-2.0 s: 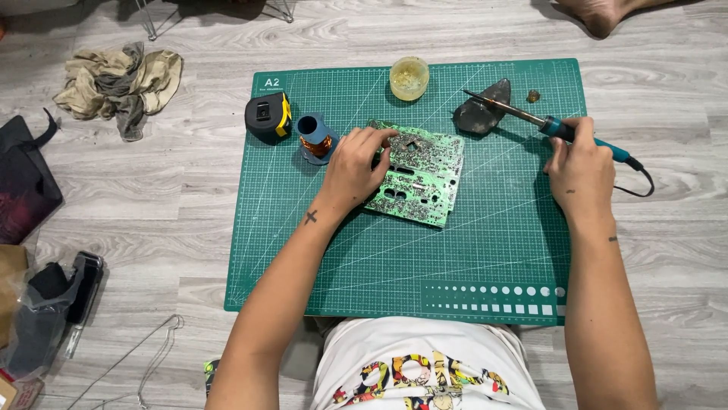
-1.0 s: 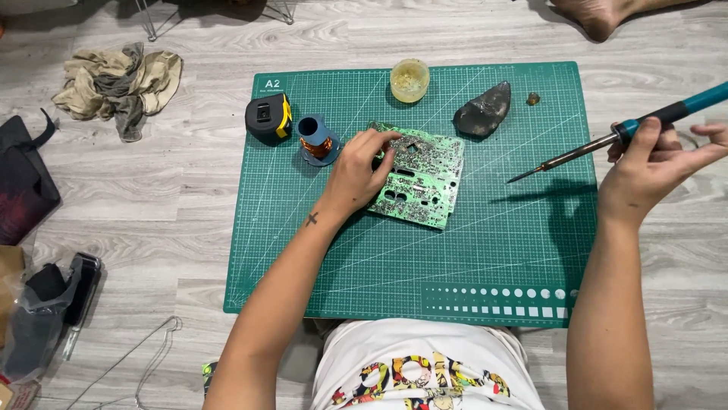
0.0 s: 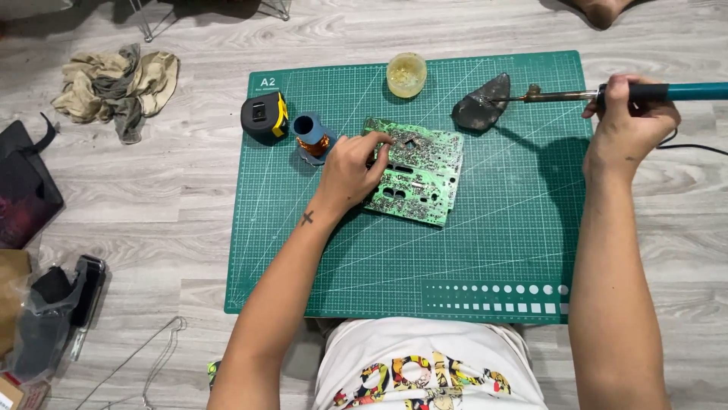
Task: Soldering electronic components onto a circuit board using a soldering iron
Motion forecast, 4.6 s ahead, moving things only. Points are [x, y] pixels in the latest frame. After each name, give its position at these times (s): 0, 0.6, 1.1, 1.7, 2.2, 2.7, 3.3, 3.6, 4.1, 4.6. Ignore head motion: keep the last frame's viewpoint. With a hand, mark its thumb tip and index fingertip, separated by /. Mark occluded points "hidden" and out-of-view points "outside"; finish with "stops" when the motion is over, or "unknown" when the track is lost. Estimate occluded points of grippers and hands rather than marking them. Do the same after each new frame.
teal and black soldering iron: [607, 95] [603, 94] [584, 99] [540, 115] [549, 117] [545, 118] [545, 118] [543, 116] [543, 118] [527, 125]
left hand: [385, 147]/[390, 142] [385, 150]/[390, 144] [386, 152]/[390, 147] [377, 140]/[379, 138] [377, 144]/[375, 142] [383, 148]/[382, 141] [403, 163]/[403, 154] [400, 163]/[402, 158] [395, 157]/[395, 154] [398, 159]/[394, 155]
right hand: [614, 76]/[619, 83] [609, 78]/[612, 81] [565, 94]/[580, 79] [521, 113]/[528, 109] [531, 108]/[536, 111] [525, 110]/[530, 112] [527, 109]/[533, 111] [528, 108]/[532, 111] [527, 109]/[533, 112] [507, 115]/[513, 118]

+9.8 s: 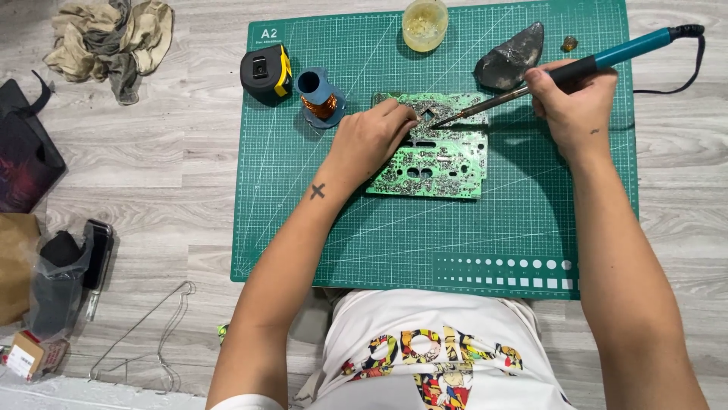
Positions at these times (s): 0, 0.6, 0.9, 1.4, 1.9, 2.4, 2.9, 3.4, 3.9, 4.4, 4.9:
teal and black soldering iron: [551, 81] [552, 80] [552, 79] [554, 78] [554, 78] [553, 79] [553, 78] [539, 84] [532, 90] stops
left hand: [412, 119]/[407, 118] [410, 114]/[406, 109] [396, 107]/[393, 105] [406, 120]/[401, 119] [407, 120]/[398, 116] [396, 119]/[395, 115] [410, 119]/[402, 115] [411, 111]/[409, 107] [423, 116]/[430, 112] [428, 124]/[433, 121] [435, 136]/[435, 136]
right hand: [527, 71]/[534, 75] [529, 74]/[534, 74] [529, 74]/[533, 74] [529, 73]/[534, 72] [530, 73]/[536, 72] [530, 74]/[535, 73] [528, 74]/[534, 73] [541, 71]/[539, 96] [499, 100]/[496, 101] [457, 135]/[450, 133] [455, 141]/[448, 136]

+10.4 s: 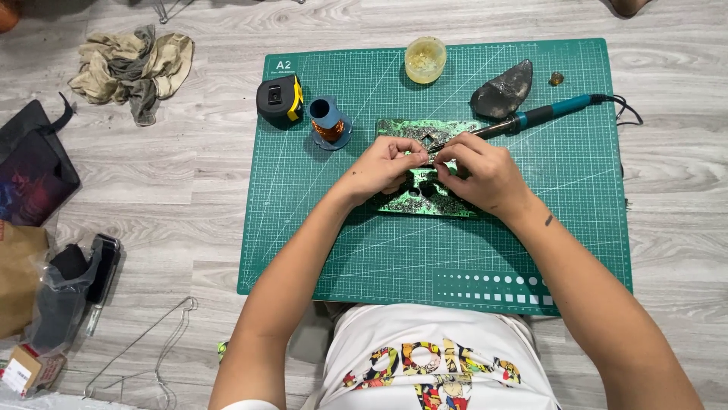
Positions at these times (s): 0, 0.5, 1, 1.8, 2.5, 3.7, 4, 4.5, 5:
left hand: [422, 157]/[424, 165] [424, 156]/[425, 163] [416, 145]/[420, 150] [420, 154]/[424, 162] [420, 159]/[424, 168] [404, 148]/[406, 151] stops
right hand: [439, 161]/[442, 160] [439, 163]/[438, 162] [443, 152]/[446, 150] [440, 159]/[436, 155] [436, 168]/[438, 168] [504, 111]/[506, 116] [514, 109]/[514, 111] [518, 114]/[519, 106] [542, 120]/[554, 98]

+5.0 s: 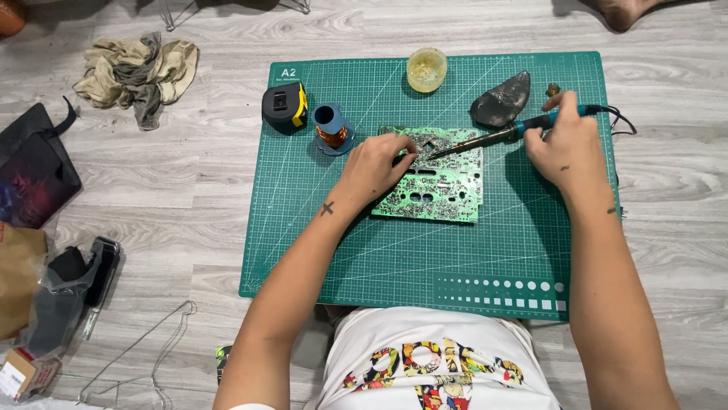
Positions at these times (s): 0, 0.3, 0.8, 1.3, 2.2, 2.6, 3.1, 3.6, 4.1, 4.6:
teal and black soldering iron: [520, 130] [520, 133] [518, 137] [542, 113] [527, 126] stops
right hand: [540, 129]/[551, 109] [537, 126]/[543, 119] [523, 121]/[527, 126] [554, 99]/[581, 91] [510, 117]/[518, 99] [512, 116]/[514, 100] [514, 118]/[515, 115] [511, 118]/[511, 118] [509, 123]/[509, 122] [521, 118]/[512, 126]

